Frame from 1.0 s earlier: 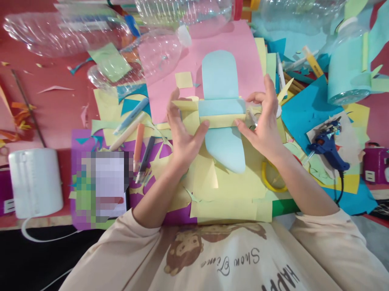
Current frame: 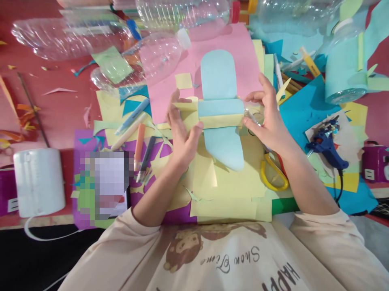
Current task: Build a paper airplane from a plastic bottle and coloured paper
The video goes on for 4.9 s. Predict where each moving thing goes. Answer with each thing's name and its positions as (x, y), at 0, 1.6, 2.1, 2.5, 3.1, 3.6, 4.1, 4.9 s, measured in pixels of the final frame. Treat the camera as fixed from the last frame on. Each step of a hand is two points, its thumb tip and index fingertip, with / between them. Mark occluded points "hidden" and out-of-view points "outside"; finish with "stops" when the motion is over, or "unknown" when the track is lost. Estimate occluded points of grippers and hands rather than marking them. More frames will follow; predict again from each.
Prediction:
plastic bottle airplane with blue paper wings: (221, 113) (221, 114) (221, 112) (223, 100) stops
orange marker: (139, 147) (139, 147) (139, 147) (139, 147) (139, 147) (139, 147) (139, 147) (189, 135)
scissors with red and yellow handles: (268, 156) (268, 156) (268, 156) (268, 156) (268, 156) (268, 156) (268, 156) (274, 143)
left hand: (202, 125)/(183, 93) (209, 125)/(178, 91) (208, 127)/(182, 93) (191, 123)/(176, 93) (148, 142)/(146, 137) (213, 172)/(206, 143) (159, 148)/(156, 138) (184, 144)/(191, 135)
right hand: (243, 116)/(259, 68) (241, 118)/(252, 73) (255, 122)/(260, 82) (254, 113)/(261, 81) (289, 134)/(288, 137) (282, 132)/(280, 120) (278, 153)/(281, 137) (266, 155)/(265, 140)

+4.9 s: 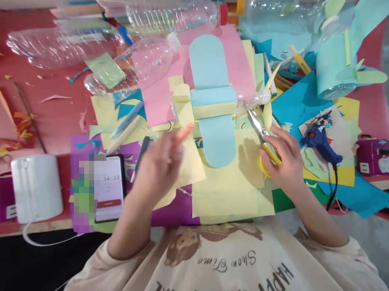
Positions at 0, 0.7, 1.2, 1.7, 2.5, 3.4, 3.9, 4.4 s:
plastic bottle airplane with blue paper wings: (213, 102) (213, 102) (213, 102) (213, 102) (215, 106) (215, 107) (217, 109) (218, 109)
orange marker: (181, 136) (244, 153) (260, 136) (265, 130) (257, 133) (251, 138) (257, 134) (257, 131)
left hand: (176, 145)/(183, 135) (225, 161)/(230, 156) (157, 135)/(170, 123) unknown
right hand: (260, 152)/(258, 138) (230, 153)/(213, 146) (262, 128)/(234, 129) (273, 117)/(246, 127) (261, 123)/(238, 121) (251, 130)/(230, 129) (256, 126)/(235, 125) (257, 121)/(234, 125)

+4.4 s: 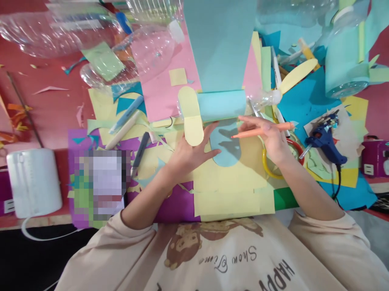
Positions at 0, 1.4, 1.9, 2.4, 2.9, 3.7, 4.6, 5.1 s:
orange marker: (263, 130) (233, 139) (240, 137) (249, 134) (255, 131) (265, 127) (262, 141) (260, 145)
right hand: (262, 119)/(238, 123) (221, 141)/(223, 145) (228, 139)/(232, 143) (236, 134)/(243, 141) (242, 131)/(250, 138) (251, 125)/(258, 136) (250, 137)/(251, 142) (247, 140)/(249, 146)

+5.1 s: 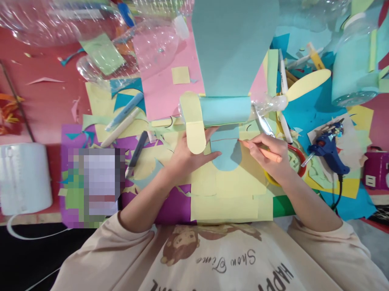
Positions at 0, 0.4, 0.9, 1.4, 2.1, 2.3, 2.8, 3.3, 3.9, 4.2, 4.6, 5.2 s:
orange marker: (263, 151) (255, 157) (249, 164) (242, 173) (241, 174) (257, 160) (247, 140) (246, 139) (245, 143) (244, 148) (243, 151) (239, 166)
left hand: (218, 152)/(216, 129) (218, 152)/(216, 128) (217, 152)/(216, 128) (217, 152)/(216, 128) (217, 152)/(216, 128) (218, 151)/(216, 128) (217, 151)/(219, 127) (217, 152)/(218, 126) (218, 152)/(217, 128) (218, 151)/(216, 128) (213, 145)/(217, 127) (213, 145)/(216, 127)
right hand: (249, 146)/(251, 151) (244, 151)/(248, 159) (238, 160)/(239, 166) (232, 168)/(230, 173) (231, 172)/(231, 176) (242, 155)/(241, 157) (239, 143)/(234, 137) (238, 142)/(233, 135) (237, 145)/(231, 141) (236, 149)/(230, 146) (236, 153)/(230, 152) (231, 165)/(225, 167)

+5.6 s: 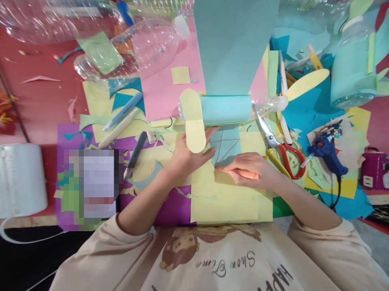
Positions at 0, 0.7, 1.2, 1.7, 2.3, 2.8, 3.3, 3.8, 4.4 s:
orange marker: (238, 172) (250, 144) (246, 142) (247, 147) (252, 153) (257, 158) (258, 162) (265, 153) (260, 153)
right hand: (231, 171)/(227, 176) (243, 146)/(235, 139) (238, 144)/(231, 137) (240, 146)/(234, 145) (244, 149)/(247, 158) (248, 153)/(255, 164) (252, 157)/(258, 168) (259, 149)/(261, 160) (253, 147)/(250, 155)

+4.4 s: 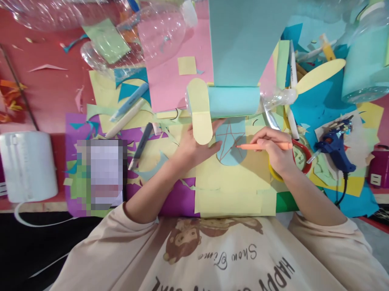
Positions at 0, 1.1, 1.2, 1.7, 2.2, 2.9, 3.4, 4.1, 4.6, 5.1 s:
orange marker: (266, 146) (242, 145) (242, 145) (243, 146) (254, 150) (264, 154) (260, 137) (253, 134) (253, 139) (253, 134)
right hand: (259, 141)/(255, 149) (235, 150)/(228, 141) (235, 150)/(227, 141) (235, 148)/(228, 145) (244, 149)/(239, 152) (253, 151)/(261, 161) (254, 136)/(249, 136) (246, 136)/(241, 131) (245, 139)/(240, 139) (246, 135)/(241, 132)

